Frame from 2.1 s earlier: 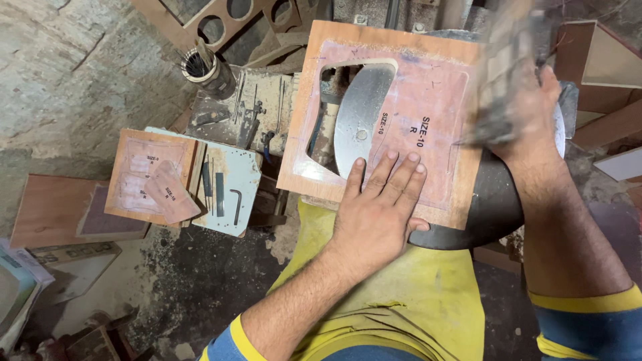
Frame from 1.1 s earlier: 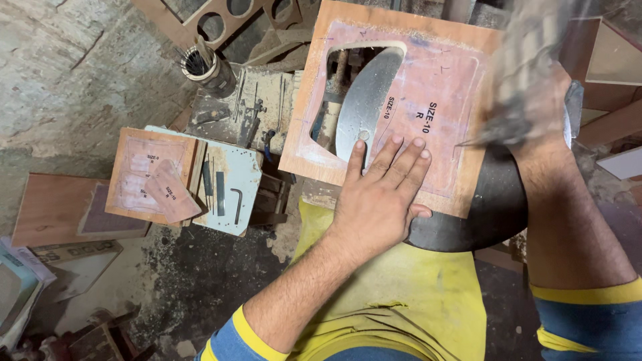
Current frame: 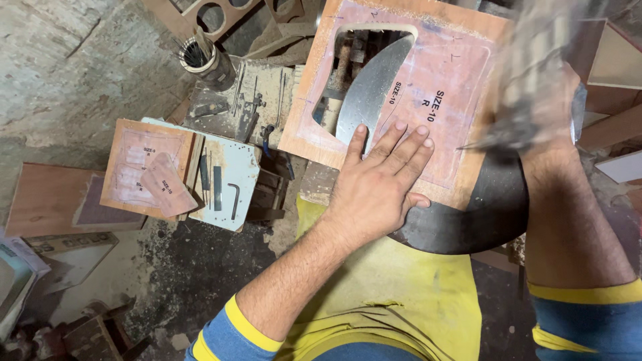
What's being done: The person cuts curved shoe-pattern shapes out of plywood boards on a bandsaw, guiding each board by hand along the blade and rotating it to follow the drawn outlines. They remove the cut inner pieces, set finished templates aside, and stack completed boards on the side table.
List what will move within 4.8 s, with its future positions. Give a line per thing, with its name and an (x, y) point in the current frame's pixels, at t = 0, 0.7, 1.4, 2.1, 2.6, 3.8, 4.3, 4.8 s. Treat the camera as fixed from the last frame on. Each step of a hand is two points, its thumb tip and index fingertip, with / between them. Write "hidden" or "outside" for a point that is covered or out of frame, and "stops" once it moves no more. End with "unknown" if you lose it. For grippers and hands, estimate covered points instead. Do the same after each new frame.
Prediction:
size-10 plywood template board: (395, 95) (403, 95) (395, 102) (391, 114) (396, 104) (409, 115) (404, 121) (398, 129)
large pink size-10 cutout: (434, 104) (445, 104) (437, 110) (432, 119) (435, 120) (240, 151) (131, 191) (148, 192)
left hand: (426, 203)/(428, 143) (441, 207)/(441, 143) (431, 214)/(433, 151) (418, 216)/(414, 170) (302, 143)/(309, 139) (281, 182)/(218, 162) (177, 190)/(100, 189) (270, 137)/(251, 112)
right hand: (516, 57)/(518, 53) (576, 119)/(574, 114) (607, 160)/(636, 137) (452, 221)/(489, 186) (437, 226)/(468, 185) (450, 212)/(465, 195) unknown

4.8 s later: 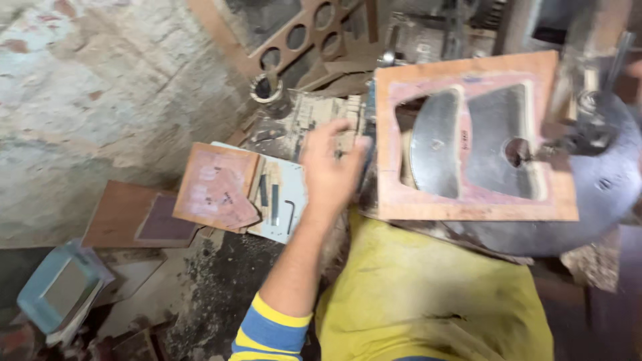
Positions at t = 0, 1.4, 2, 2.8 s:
wooden saw arm with blade clamp: (594, 85) (604, 78) (600, 71) (608, 51)
left hand: (359, 146)/(345, 127) (535, 167)/(522, 162) (535, 162)/(524, 154) (393, 188)/(399, 188)

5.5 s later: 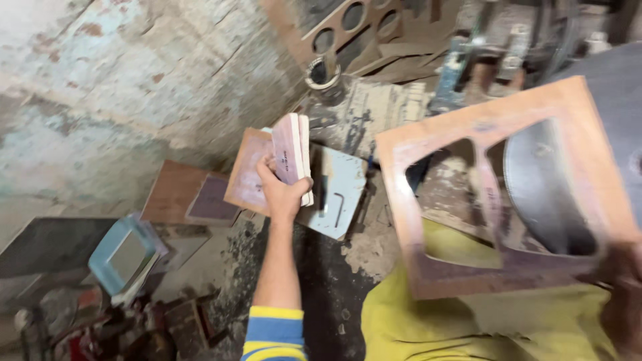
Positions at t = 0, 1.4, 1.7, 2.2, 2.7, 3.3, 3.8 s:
size-10 plywood template board: (497, 191) (502, 212) (500, 191) (489, 193) (516, 229) outside outside
large pink size-10 cutout: (288, 155) (613, 148) (532, 144) (528, 144) (552, 177) outside outside
small pink size-10 cutout: (303, 158) (567, 186) (505, 228) (467, 237) (448, 253) outside outside
left hand: (307, 176)/(268, 151) (502, 165)/(603, 76) (429, 235)/(516, 174) (430, 241)/(390, 157) (424, 295)/(427, 262) outside outside/(615, 333)
right hand: (594, 273)/(599, 254) (615, 259)/(631, 242) (614, 262)/(626, 245) (609, 259)/(624, 243) (622, 310)/outside outside outside

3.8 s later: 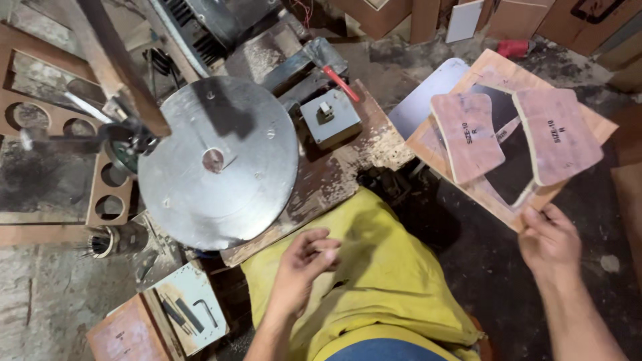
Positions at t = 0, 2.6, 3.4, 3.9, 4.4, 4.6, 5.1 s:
size-10 plywood template board: (512, 138) hidden (440, 145) stops
large pink size-10 cutout: (557, 132) hidden hidden (319, 158) stops
small pink size-10 cutout: (466, 135) hidden hidden hidden (382, 177) stops
size-9 plywood template board: (125, 336) (105, 351) (177, 224) (217, 140) (212, 131) stops
left hand: (331, 253)/(328, 233) outside (142, 333)/(161, 302) (198, 225)/(215, 210) (197, 217)/(209, 203) stops

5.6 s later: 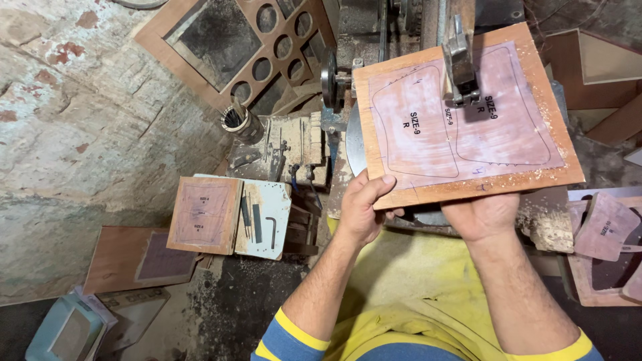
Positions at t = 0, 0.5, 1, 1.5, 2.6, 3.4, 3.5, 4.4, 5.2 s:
size-9 plywood template board: (461, 118) (459, 115) (449, 126) (443, 129) (439, 130) (438, 126) (437, 127) (448, 121) (452, 121)
wooden saw arm with blade clamp: (458, 50) (458, 50) (458, 50) (458, 50) (463, 55) (449, 54) (451, 60) (454, 77) (454, 77)
left hand: (388, 180)/(395, 173) (388, 175)/(395, 168) (394, 174)/(392, 181) (441, 158)/(426, 135) (455, 145)/(445, 125) (439, 182)/(417, 144) (439, 189)/(418, 144) (431, 199)/(418, 140) (428, 204)/(419, 137)
right hand: (507, 142)/(467, 121) (505, 143)/(468, 124) (508, 185)/(463, 179) (534, 128)/(527, 131) (439, 82)/(481, 44) (467, 49)/(470, 20) (452, 27)/outside (520, 193)/(524, 156) (476, 207)/(491, 125)

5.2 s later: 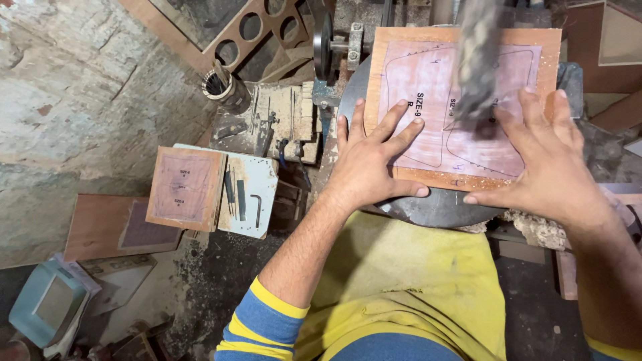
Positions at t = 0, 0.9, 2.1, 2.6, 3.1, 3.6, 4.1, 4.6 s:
size-9 plywood template board: (459, 108) (461, 106) (461, 99) (462, 95) (464, 91) (462, 85) stops
left hand: (423, 201)/(420, 124) (424, 196)/(422, 121) (426, 187)/(422, 111) (426, 182)/(424, 108) (426, 181)/(425, 104) (426, 176)/(424, 101) (427, 173)/(423, 96) (426, 169)/(424, 94)
right hand: (474, 204)/(502, 115) (473, 202)/(501, 112) (475, 192)/(503, 105) (476, 188)/(500, 109) (473, 183)/(498, 106) (476, 180)/(506, 101) (474, 175)/(504, 90) (473, 171)/(505, 89)

